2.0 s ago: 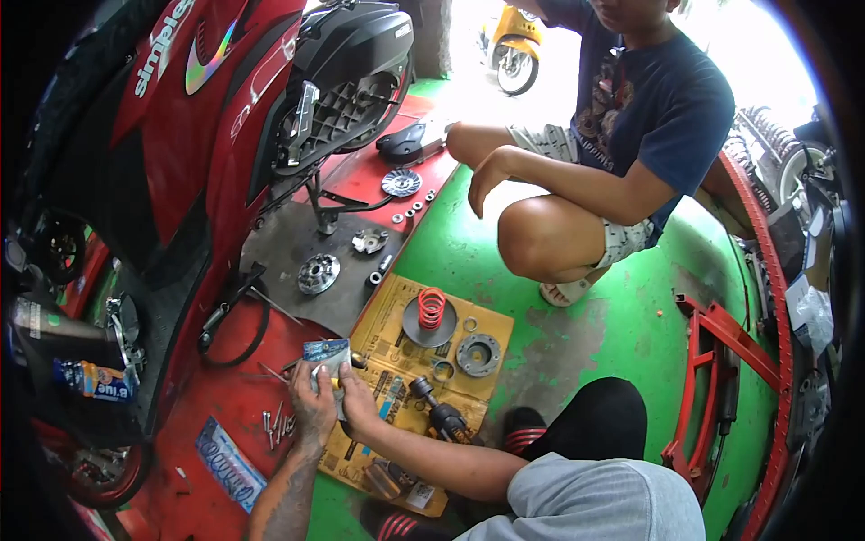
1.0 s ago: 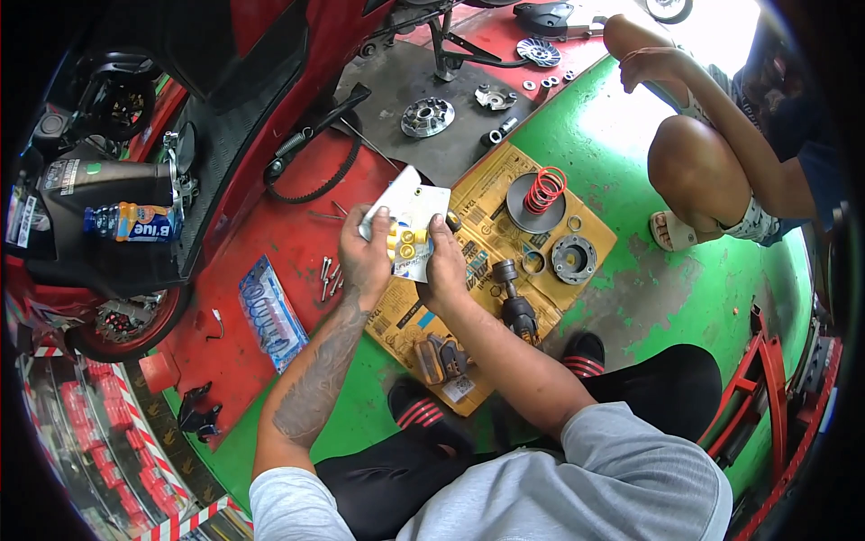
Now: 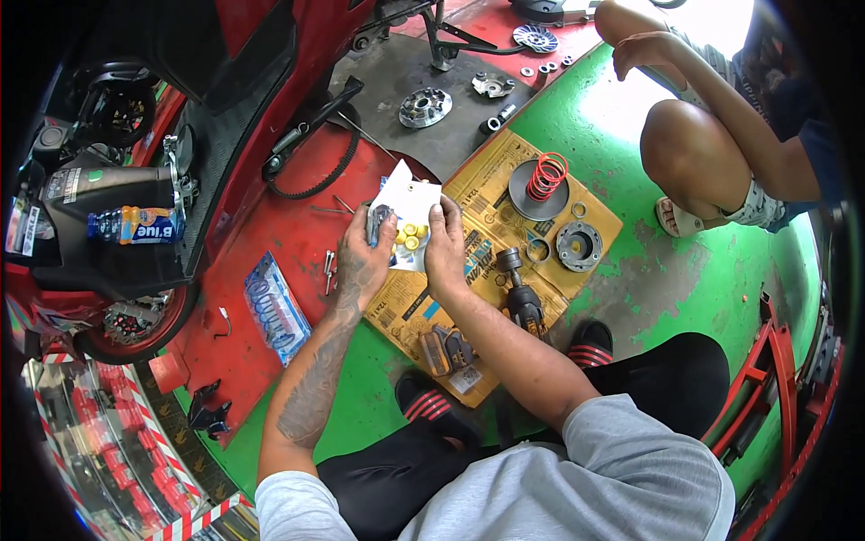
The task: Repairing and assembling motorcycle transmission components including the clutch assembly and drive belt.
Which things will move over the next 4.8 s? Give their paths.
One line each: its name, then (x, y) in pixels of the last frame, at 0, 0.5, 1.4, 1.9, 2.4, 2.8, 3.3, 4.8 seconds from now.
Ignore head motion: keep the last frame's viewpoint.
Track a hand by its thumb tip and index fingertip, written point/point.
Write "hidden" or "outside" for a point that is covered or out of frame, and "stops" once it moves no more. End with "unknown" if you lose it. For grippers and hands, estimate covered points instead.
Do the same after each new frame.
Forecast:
small blue-and-white roller package: (406, 210) (399, 213) (373, 205) (294, 248) stops
bunch of yellow roller weights: (409, 237) (430, 236) (387, 257) (415, 248) (390, 208) (412, 279) (415, 287) hidden
silver variator pulley: (424, 107) (424, 107) (424, 107) (424, 107) (424, 107) (424, 107) (417, 104) (380, 253)
left hand: (394, 219)/(385, 220) (390, 212)/(390, 214) (351, 221)/(355, 219) (295, 247)/(269, 243) (372, 186)/(407, 178) (409, 250)/(419, 257) (437, 288)/(433, 286) (318, 240)/(376, 207)
right hand: (442, 203)/(436, 195) (440, 212)/(421, 209) (383, 260)/(373, 237) (415, 215)/(401, 216) (358, 201)/(361, 193) (426, 110)/(437, 100) (406, 122)/(405, 95) (395, 284)/(336, 248)

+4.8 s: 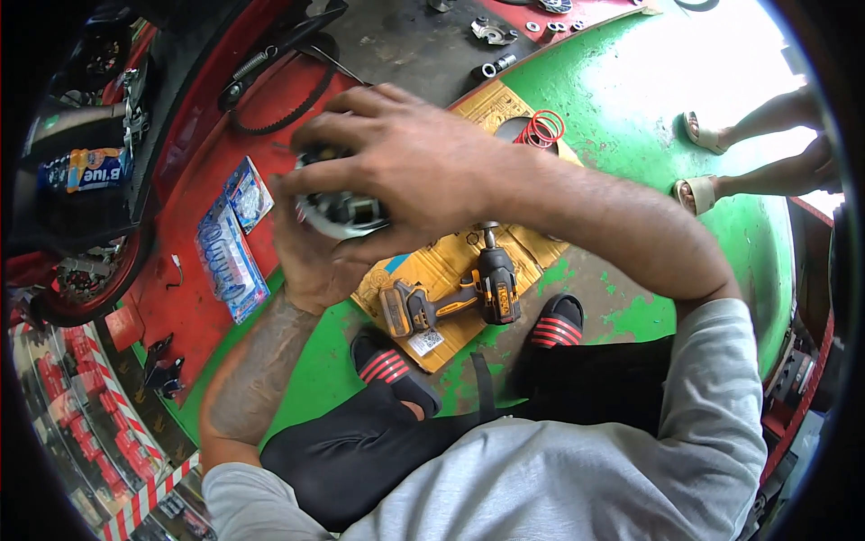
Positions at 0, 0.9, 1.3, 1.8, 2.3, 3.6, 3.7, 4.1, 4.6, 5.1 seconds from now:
silver variator pulley: (341, 196) (351, 192) (357, 250) (381, 243) hidden hidden hidden hidden hidden hidden
bunch of worn dark roller weights: hidden hidden (432, 172) (402, 190) hidden (249, 250) (270, 242) (297, 228) (345, 205) hidden
blue spring in blister pack: (230, 260) (230, 260) (230, 260) (230, 260) (230, 260) (276, 209) (282, 206) (298, 196) (312, 186) (317, 176)
left hand: (269, 177)/(342, 143) (356, 220)/(326, 157) (340, 253)/(350, 228) (380, 251)/(363, 238) (259, 227)/(279, 222) (269, 242)/(258, 253) (290, 236)/(277, 244) (313, 208)/(301, 209) (346, 236)/(336, 187) (318, 248)/(296, 208)
right hand: (356, 235)/(287, 187) (400, 177)/(374, 161) (450, 150)/(432, 147) (410, 160)/(391, 174) (251, 272)/(249, 260) (289, 218)/(309, 200) (309, 212)/(316, 204) (354, 209)/(310, 215) (372, 202)/(317, 202) (374, 179)/(329, 168)

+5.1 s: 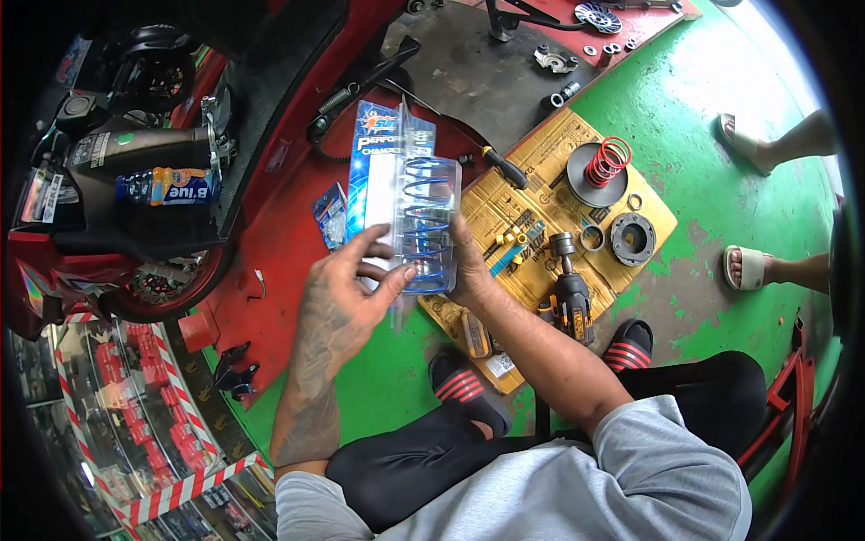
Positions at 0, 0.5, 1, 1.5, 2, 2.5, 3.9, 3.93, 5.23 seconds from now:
blue spring in blister pack: (408, 206) (408, 205) (441, 211) (420, 234) (407, 259) (414, 255) (458, 208) (453, 211) (465, 164)
left hand: (412, 271)/(390, 234) (366, 244)/(344, 248) (392, 251)/(370, 254) (383, 232)/(370, 241) (371, 238)/(363, 238) (382, 221)/(383, 222) (424, 256)/(406, 254) (422, 256)/(403, 255) (390, 223)/(415, 191)
right hand: (462, 210)/(416, 197) (450, 235)/(411, 200) (463, 205)/(434, 207) (456, 215)/(432, 227) (444, 235)/(428, 246) (451, 223)/(424, 236) (489, 186)/(463, 194) (488, 189)/(462, 194) (554, 174)/(476, 134)

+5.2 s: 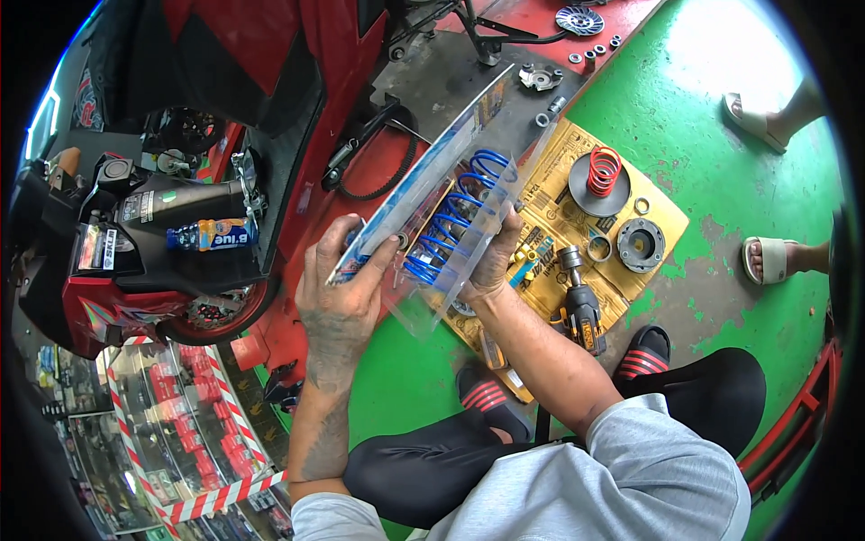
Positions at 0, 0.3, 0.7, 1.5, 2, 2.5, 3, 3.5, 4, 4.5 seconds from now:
blue spring in blister pack: (443, 206) (443, 207) (451, 207) (409, 217) (393, 225) (381, 266) (397, 232) (387, 244) (345, 331) (335, 291)
left hand: (383, 264)/(395, 238) (393, 263)/(395, 244) (379, 275)/(374, 252) (370, 260)/(349, 259) (351, 250)/(334, 258) (339, 226)/(332, 228) (373, 277)/(364, 283) (368, 317)/(367, 320) (351, 373)/(358, 368) (329, 325)/(327, 322)
right hand: (524, 203)/(455, 174) (516, 206)/(454, 181) (507, 205)/(451, 183) (439, 267)/(424, 197) (430, 271)/(413, 199) (419, 298)/(412, 233) (445, 223)/(420, 202) (409, 251)/(423, 223) (384, 334)/(387, 316) (414, 359)/(405, 333)

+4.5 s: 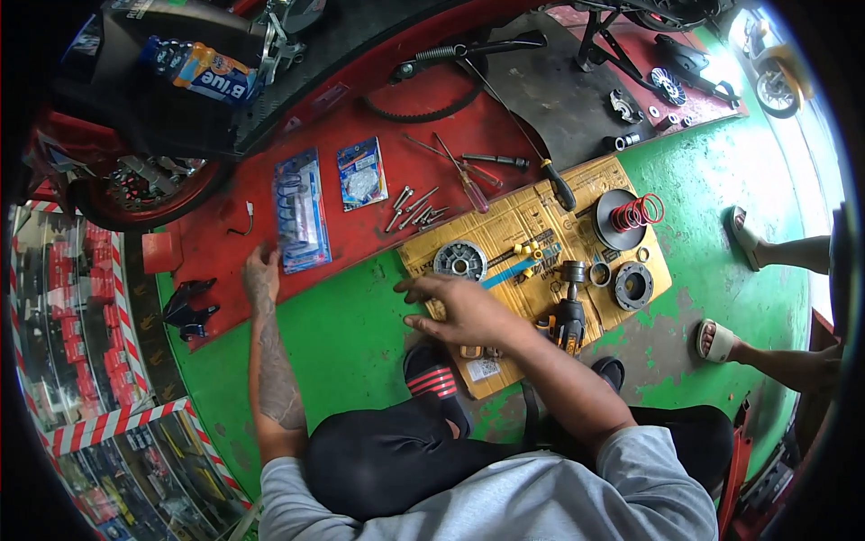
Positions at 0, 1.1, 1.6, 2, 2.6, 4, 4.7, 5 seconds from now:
bunch of yellow roller weights: (528, 253) (528, 253) (523, 255) (518, 256) (513, 258) hidden (449, 368) (448, 344)
left hand: (272, 248)/(268, 244) (621, 228)/(632, 200) (531, 277)/(538, 241) (533, 272)/(532, 261) (518, 263)/(517, 256) (524, 409)/(530, 403) (471, 345)/(473, 363) (458, 315)/(477, 332)
right hand: (409, 327)/(402, 291) (770, 243)/(733, 206) (616, 308)/(616, 298) (612, 303)/(612, 295) (603, 293)/(597, 284) (538, 303)/(532, 299) (495, 329)/(490, 322) (475, 328)/(469, 317)

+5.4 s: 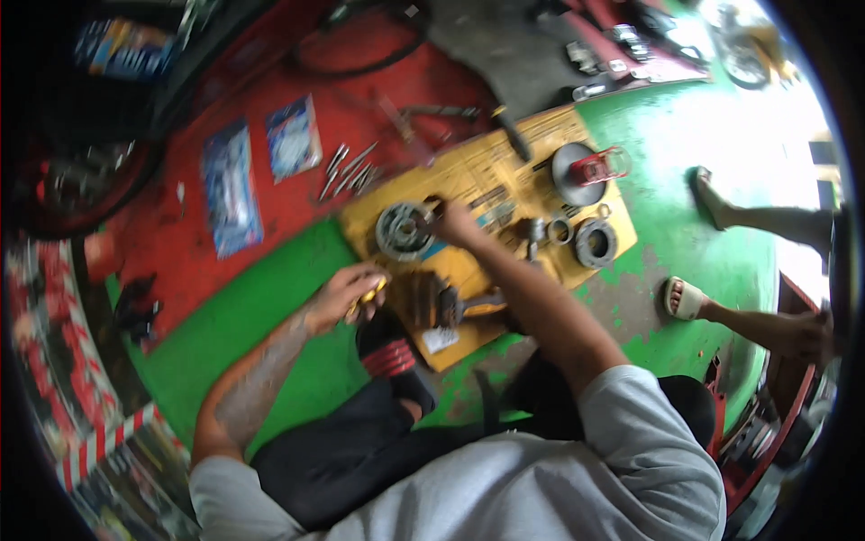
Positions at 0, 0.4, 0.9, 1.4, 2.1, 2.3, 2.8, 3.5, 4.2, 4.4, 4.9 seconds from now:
bunch of yellow roller weights: (370, 291) (365, 278) (469, 274) (641, 226) (625, 235) (624, 237) (607, 230) (616, 240) (626, 222) (626, 224) (641, 234)
silver variator pulley: (404, 231) (417, 238) (576, 243) (633, 242) (623, 250) (618, 244) (632, 241) (615, 242) (624, 240) (622, 240) (606, 251)
left hand: (376, 282)/(386, 285) (370, 267)/(374, 267) (481, 281)/(480, 279) (650, 238)/(653, 215) (631, 259)/(641, 229) (630, 260)/(633, 231) (613, 243)/(616, 218) (612, 250)/(629, 230) (636, 235)/(626, 211) (632, 234)/(622, 213) (639, 247)/(651, 230)
right hand: (414, 222)/(429, 203) (424, 233)/(422, 224) (612, 221)/(570, 221) (675, 226)/(627, 199) (671, 223)/(611, 202) (668, 220)/(608, 194) (681, 230)/(624, 191) (666, 222)/(605, 194) (669, 244)/(616, 190) (669, 243)/(612, 191) (646, 218)/(600, 208)

